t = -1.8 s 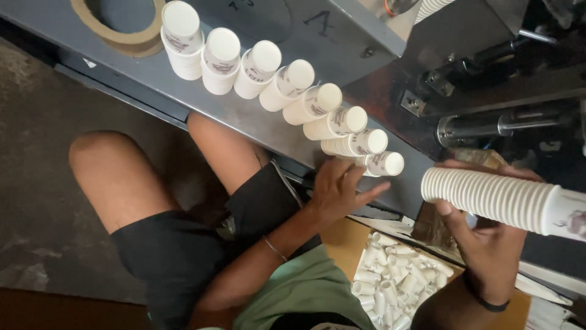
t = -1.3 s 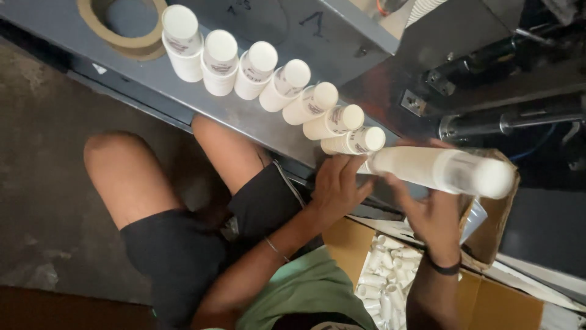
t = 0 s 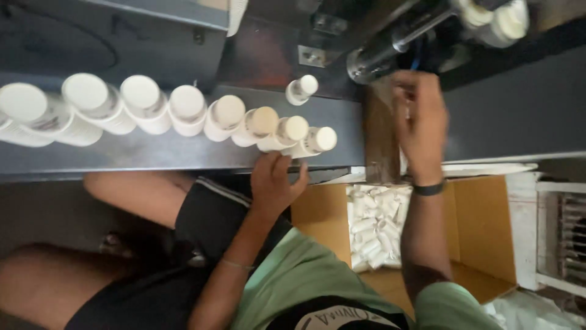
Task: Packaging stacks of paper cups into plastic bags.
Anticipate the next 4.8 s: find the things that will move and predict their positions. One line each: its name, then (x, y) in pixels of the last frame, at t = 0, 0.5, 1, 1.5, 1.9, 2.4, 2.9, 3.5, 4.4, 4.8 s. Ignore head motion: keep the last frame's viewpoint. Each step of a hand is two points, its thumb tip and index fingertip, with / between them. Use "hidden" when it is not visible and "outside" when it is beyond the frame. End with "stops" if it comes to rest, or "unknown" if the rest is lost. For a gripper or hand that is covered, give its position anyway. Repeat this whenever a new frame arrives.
stack of white paper cups: (313, 142) (313, 142) (313, 142) (313, 142) (313, 142) (313, 142) (313, 144) (302, 182) (288, 231) hidden
bunch of clear plastic bags: hidden (410, 145) (431, 166) (282, 235) (280, 231) (295, 243) (352, 151) (306, 292) (321, 232) (293, 247)
clear plastic bag: hidden hidden hidden hidden (171, 274) (232, 232) (326, 178) (308, 202) (285, 232) hidden
left hand: (304, 163)/(289, 157) (303, 166)/(289, 157) (376, 205)/(356, 172) (276, 246)/(267, 253) (138, 310)/(143, 303) (237, 250)/(234, 250) (311, 200)/(319, 167) (295, 243)/(295, 226) (282, 241)/(283, 224) (286, 250)/(287, 243)
right hand: (387, 96)/(398, 78) (420, 130)/(421, 128) (457, 165)/(450, 152) (270, 275)/(274, 218) (268, 233)/(274, 223) (283, 266)/(274, 261) (352, 151)/(343, 130) (287, 287)/(282, 278) (302, 263)/(291, 221) (287, 278)/(261, 220)

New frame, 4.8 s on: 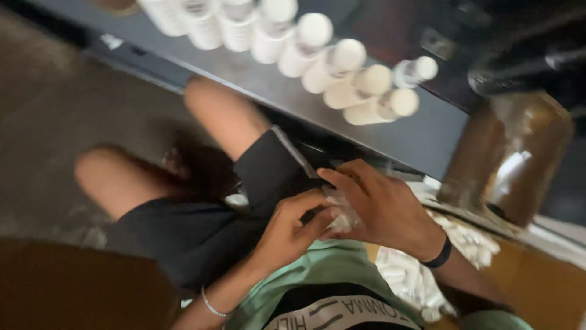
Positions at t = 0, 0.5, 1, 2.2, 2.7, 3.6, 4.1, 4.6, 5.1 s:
stack of white paper cups: (382, 107) (382, 107) (382, 107) (342, 202) hidden hidden hidden hidden hidden
stack of white paper cups: (358, 87) (358, 87) (358, 87) (358, 87) (358, 87) (358, 87) (358, 87) (357, 118) (331, 208)
bunch of clear plastic bags: (341, 213) (345, 187) (353, 191) (379, 224) (364, 220) (351, 219) (337, 201) (375, 142) (363, 226)
clear plastic bag: hidden (208, 184) (294, 152) (344, 200) hidden hidden hidden hidden hidden
clear plastic bag: hidden hidden hidden hidden hidden (323, 213) (315, 215) (359, 120) (333, 208)
left hand: (333, 213)/(335, 208) (207, 210)/(212, 213) (297, 190)/(296, 193) (333, 215)/(342, 183) (349, 227)/(357, 208) (300, 224)/(285, 231) (320, 194)/(316, 190) (328, 152)/(340, 135) (319, 210)/(326, 183)
right hand: (324, 238)/(323, 174) (328, 206)/(327, 194) (315, 219)/(312, 214) (330, 230)/(328, 209) (342, 245)/(338, 176) (324, 213)/(321, 208) (347, 199)/(339, 188) (373, 146)/(368, 124) (324, 215)/(315, 205)

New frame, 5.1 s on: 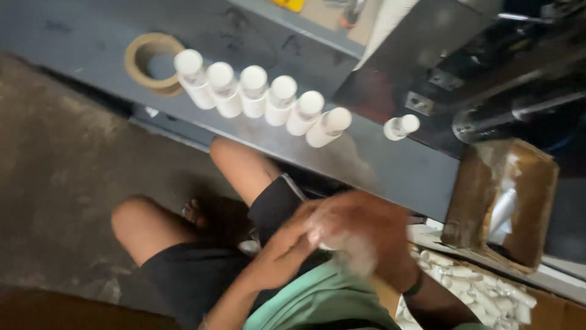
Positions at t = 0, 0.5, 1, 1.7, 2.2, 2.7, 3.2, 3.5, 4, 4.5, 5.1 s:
stack of white paper cups: (329, 127) (329, 127) (329, 127) (329, 127) (329, 127) (322, 180) (292, 223) hidden hidden hidden hidden
bunch of clear plastic bags: (357, 255) (358, 249) (345, 243) (337, 249) (361, 186) (322, 228) (335, 224) (345, 231) (350, 218) (303, 212) (305, 237)
clear plastic bag: hidden hidden (290, 236) (283, 221) (328, 164) (327, 174) (292, 225) hidden hidden hidden hidden
clear plastic bag: hidden hidden hidden hidden hidden hidden hidden hidden (263, 213) (265, 214) (234, 212)
left hand: (320, 243)/(326, 219) (344, 259)/(346, 239) (255, 235)/(259, 238) (284, 224)/(282, 217) (319, 193)/(322, 190) (299, 203)/(299, 189) (304, 236)/(296, 198) (306, 226)/(317, 222) (203, 224)/(212, 228) (261, 237)/(247, 241) (281, 224)/(280, 234)
right hand: (323, 246)/(315, 237) (334, 271)/(333, 212) (345, 244)/(339, 234) (322, 240)/(319, 239) (356, 172)/(346, 163) (323, 223)/(315, 211) (307, 232)/(304, 202) (329, 257)/(321, 194) (346, 219)/(342, 214) (287, 217)/(299, 197) (292, 224)/(292, 226)

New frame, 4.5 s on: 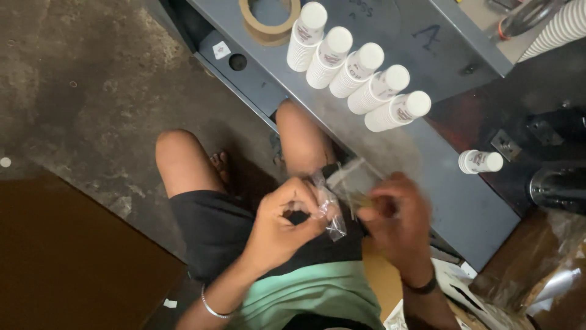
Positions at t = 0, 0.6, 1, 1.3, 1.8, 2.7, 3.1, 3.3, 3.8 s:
stack of white paper cups: (397, 112) (397, 112) (399, 110) (381, 143) (335, 225) hidden hidden hidden hidden
bunch of clear plastic bags: (377, 207) (360, 231) (448, 136) (393, 192) (406, 211) (418, 209) (386, 230) (373, 208) (432, 100)
clear plastic bag: (337, 194) (296, 180) (420, 83) (399, 131) (342, 221) hidden hidden hidden hidden
clear plastic bag: hidden hidden hidden hidden hidden (362, 212) (335, 190) (353, 191) (377, 100)
left hand: (325, 214)/(311, 213) (338, 209)/(332, 218) (391, 162)/(415, 145) (357, 174)/(371, 162) (345, 220)/(354, 189) (335, 215)/(340, 221) (349, 222)/(336, 226) (334, 200)/(324, 203) (370, 136)/(389, 122)
right hand: (360, 206)/(376, 190) (351, 214)/(349, 216) (444, 135)/(450, 117) (380, 187)/(384, 185) (379, 197)/(377, 181) (391, 203)/(402, 183) (351, 233)/(365, 227) (355, 220)/(354, 219) (429, 98)/(427, 78)

